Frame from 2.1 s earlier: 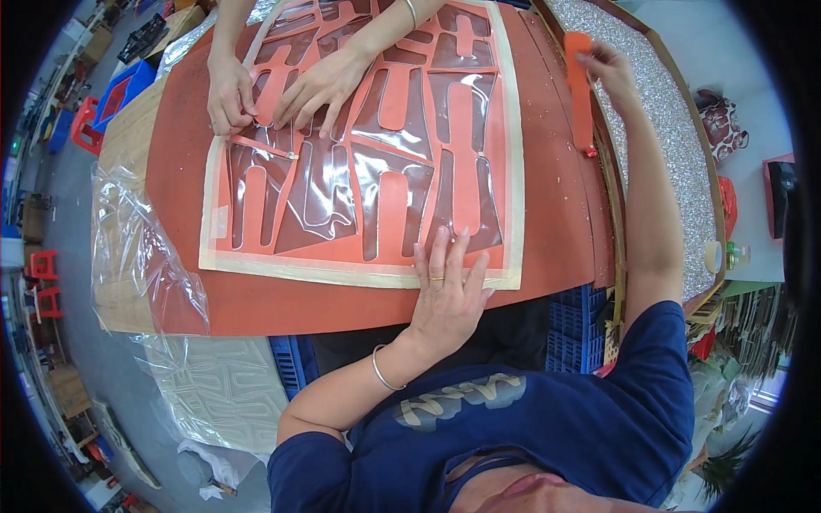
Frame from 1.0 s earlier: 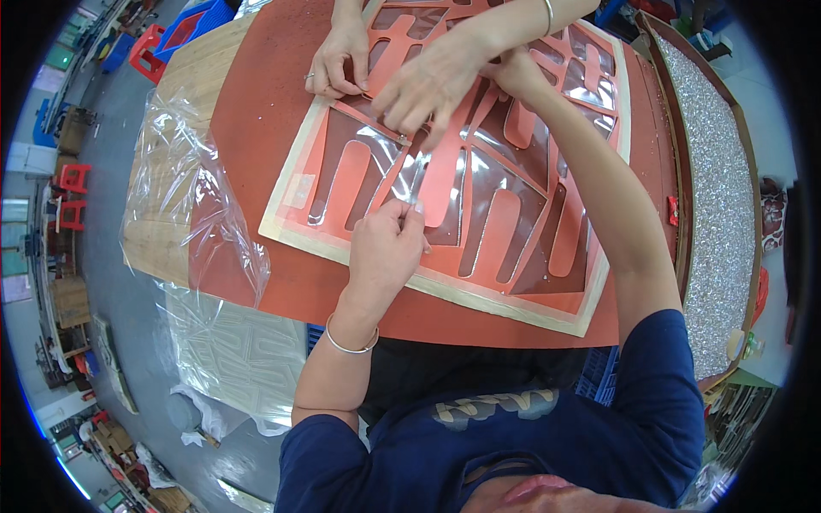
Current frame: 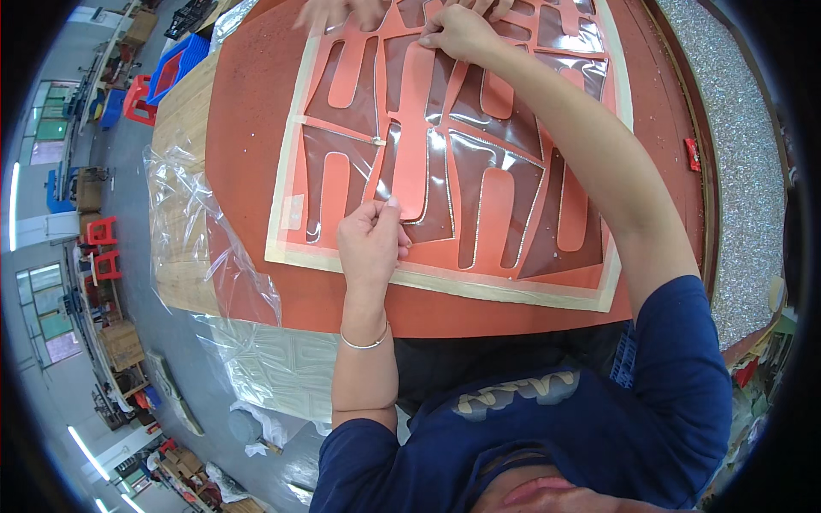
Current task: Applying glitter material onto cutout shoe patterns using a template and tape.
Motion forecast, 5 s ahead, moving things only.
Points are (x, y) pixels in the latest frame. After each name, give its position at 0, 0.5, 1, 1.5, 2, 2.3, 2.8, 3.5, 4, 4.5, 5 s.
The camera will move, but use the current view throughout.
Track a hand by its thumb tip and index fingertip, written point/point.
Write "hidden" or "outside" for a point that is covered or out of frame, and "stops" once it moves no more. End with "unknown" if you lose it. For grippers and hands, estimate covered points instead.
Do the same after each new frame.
long orange strip: (413, 128) (412, 131) (413, 130) (413, 131) (410, 124) (412, 128) (423, 130) (423, 130) (427, 112) (426, 126) (434, 137)
clear and orange template sheet with taped border: (446, 135) (446, 135) (446, 135) (446, 135) (446, 135) (446, 135) (445, 125) (466, 116) (464, 105) (466, 111) (481, 113)
left hand: (391, 198)/(401, 218) (393, 200)/(403, 221) (392, 199)/(396, 221) (392, 203)/(395, 221) (398, 207)/(382, 228) (338, 198)/(322, 195) (295, 171)/(273, 180) (301, 188)/(299, 206) (306, 182)/(307, 194) (299, 184)/(301, 192) (316, 233)/(321, 217)
right hand: (420, 41)/(426, 39) (419, 44)/(425, 42) (428, 51)/(430, 48) (430, 65)/(432, 62) (420, 176)/(417, 163) (412, 253)/(406, 221) (432, 302)/(414, 253) (603, 262)/(600, 233) (388, 249)/(392, 177) (572, 52)/(589, 23) (511, 289)/(525, 229)

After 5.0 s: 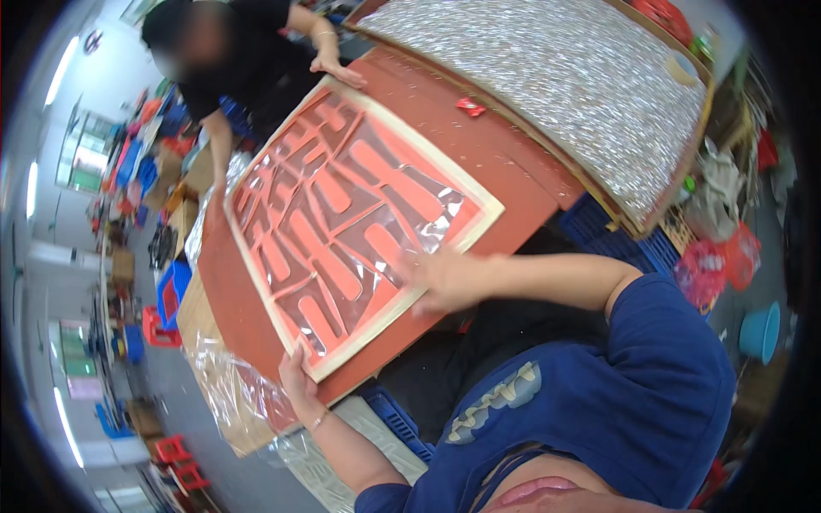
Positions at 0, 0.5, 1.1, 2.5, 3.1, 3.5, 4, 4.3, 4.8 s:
long orange strip: (323, 254) (404, 265) hidden (579, 20) (576, 37) stops
clear and orange template sheet with taped border: (344, 221) (407, 234) (468, 17) (539, 51) (539, 64) stops
roll of beige masking tape: (681, 69) (681, 69) (681, 69) (681, 69) (689, 62) (616, 58) (643, 46) (617, 33) (599, 23)
left hand: (300, 344)/(301, 335) (367, 365)/(360, 341) (607, 160)/(594, 94) (644, 76)/(629, 45) (564, 131)/(551, 95) (581, 134)/(564, 92) stops
right hand: (422, 306)/(400, 265) (444, 342)/(431, 321) (614, 80)/(584, 80) (640, 119)/(632, 99) (679, 70)/(685, 68) (624, 71)/(619, 61) (627, 60)/(630, 62) (605, 49)/(611, 53) (586, 33)/(591, 37)

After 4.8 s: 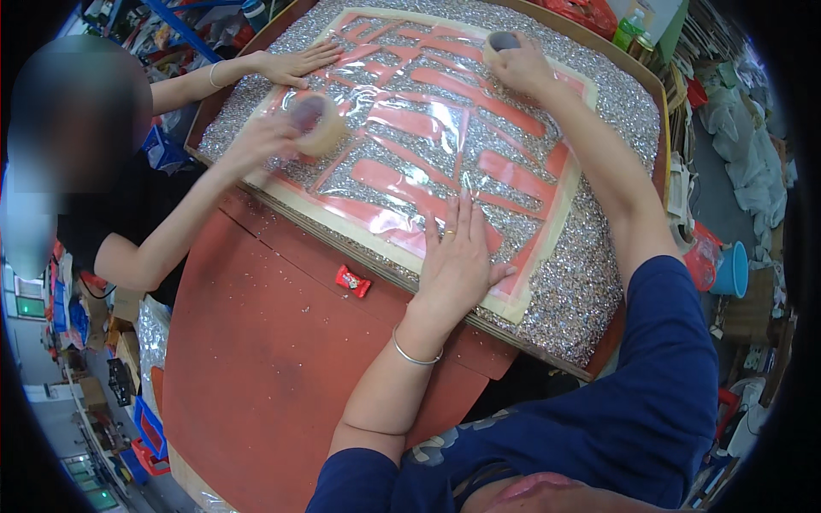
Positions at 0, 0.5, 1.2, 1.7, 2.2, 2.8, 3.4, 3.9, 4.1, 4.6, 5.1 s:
roll of beige masking tape: (502, 49) (441, 36) (417, 56) (403, 55) (452, 79) (413, 129) (438, 115) (357, 128) (391, 129) (316, 151) (331, 159)
right hand: (485, 69)/(492, 69) (437, 48)/(448, 49) (417, 78)/(424, 67) (394, 81)/(406, 76) (451, 108)/(456, 98) (430, 148)/(430, 138) (446, 146)/(462, 139) (375, 159)/(378, 141) (400, 152)/(401, 135) (337, 183)/(348, 166) (350, 191)/(359, 171)

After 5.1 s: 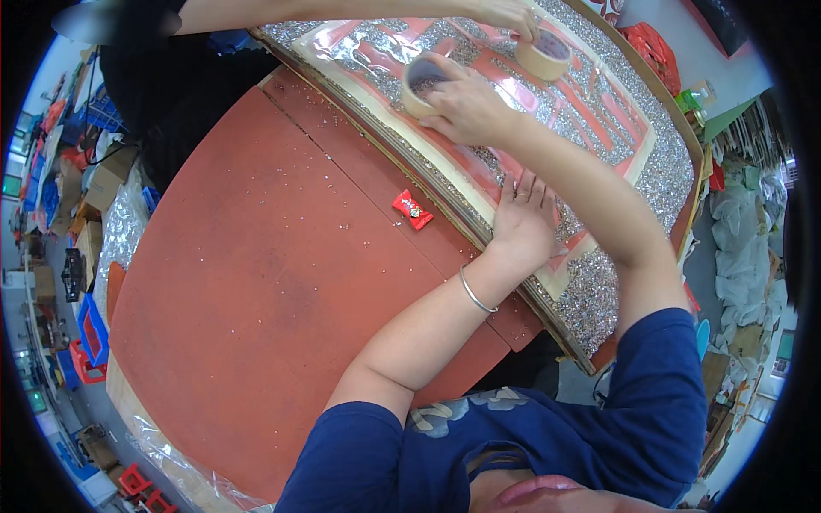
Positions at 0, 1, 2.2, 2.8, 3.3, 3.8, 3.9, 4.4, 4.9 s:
roll of beige masking tape: (428, 85) (514, 162) (618, 128) (571, 133) (567, 156) (548, 200) (532, 183) (524, 165) (569, 185)
left hand: (557, 249)/(541, 186) (561, 264)/(573, 235) (526, 189)/(527, 169) (520, 194)/(488, 140) (503, 176)/(489, 137) (488, 166)/(494, 134) (494, 166)/(499, 133) (490, 161)/(495, 126) (492, 170)/(495, 135)
right hand: (425, 124)/(440, 109) (520, 189)/(517, 171) (606, 150)/(606, 147) (572, 157)/(576, 152) (570, 185)/(575, 178) (557, 240)/(560, 232) (536, 222)/(542, 215) (524, 200)/(535, 192) (569, 217)/(578, 212)

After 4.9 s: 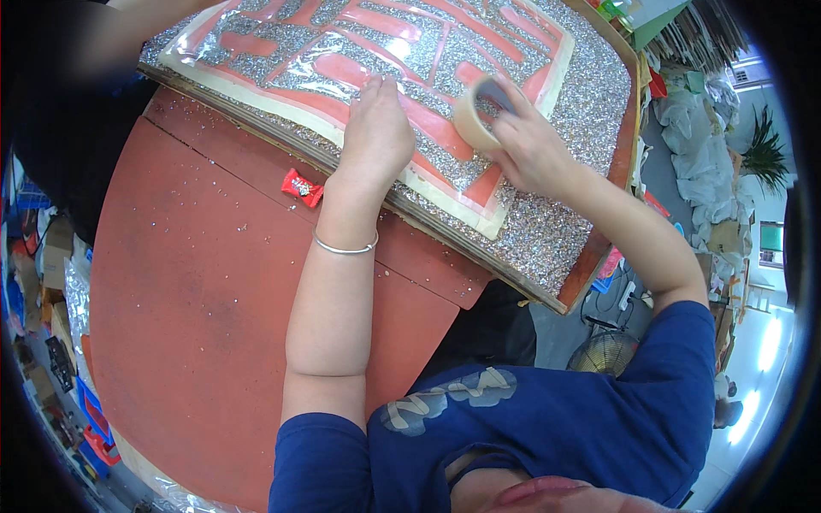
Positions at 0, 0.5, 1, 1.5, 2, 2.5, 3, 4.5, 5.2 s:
roll of beige masking tape: (486, 112) (502, 91) (472, 91) (425, 98) (498, 81) (523, 29) outside outside outside
left hand: (391, 117)/(388, 80) (387, 118)/(388, 86) (383, 114)/(384, 76) (388, 111)/(370, 70) (464, 165)/(450, 113) (474, 177)/(459, 123) (475, 180)/(460, 124) (480, 179)/(456, 122) (485, 178)/(459, 120)
right hand: (496, 146)/(504, 139) (512, 123)/(501, 102) (488, 124)/(495, 117) (440, 127)/(421, 112) (497, 117)/(492, 101) (513, 51)/(520, 42) outside outside/(506, 3) (358, 12)/(357, 8)

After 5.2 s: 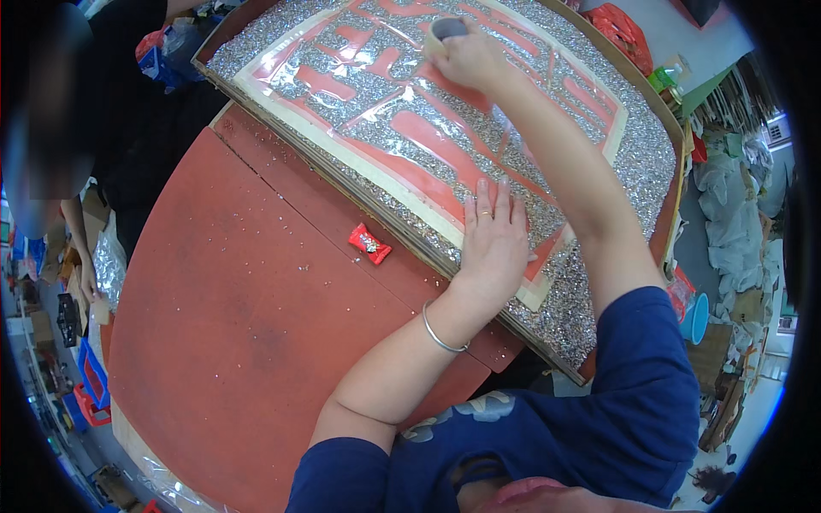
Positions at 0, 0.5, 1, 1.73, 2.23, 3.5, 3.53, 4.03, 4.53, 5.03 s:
long orange strip: (526, 90) (526, 90) (534, 92) (510, 64) (528, 26) hidden hidden hidden hidden (233, 444)
clear and orange template sheet with taped border: (455, 103) (455, 103) (471, 88) (439, 47) (469, 9) outside outside outside (161, 321) (231, 382)
roll of beige masking tape: (448, 37) (569, 101) (657, 164) (648, 166) (648, 166) (648, 166) (648, 166) (648, 166) (648, 166) hidden
left hand: (530, 253)/(514, 196) (524, 247)/(512, 191) (509, 233)/(491, 194) (511, 234)/(480, 172) (561, 147)/(510, 114) unknown
right hand: (431, 70)/(430, 65) (538, 115)/(544, 112) (640, 144)/(647, 136) (602, 119)/(626, 104) (651, 103)/(644, 92) (582, 160)/(576, 135) (598, 173)/(588, 135) (608, 144)/(587, 91) (516, 293)/(496, 228) (611, 480)/(590, 489)

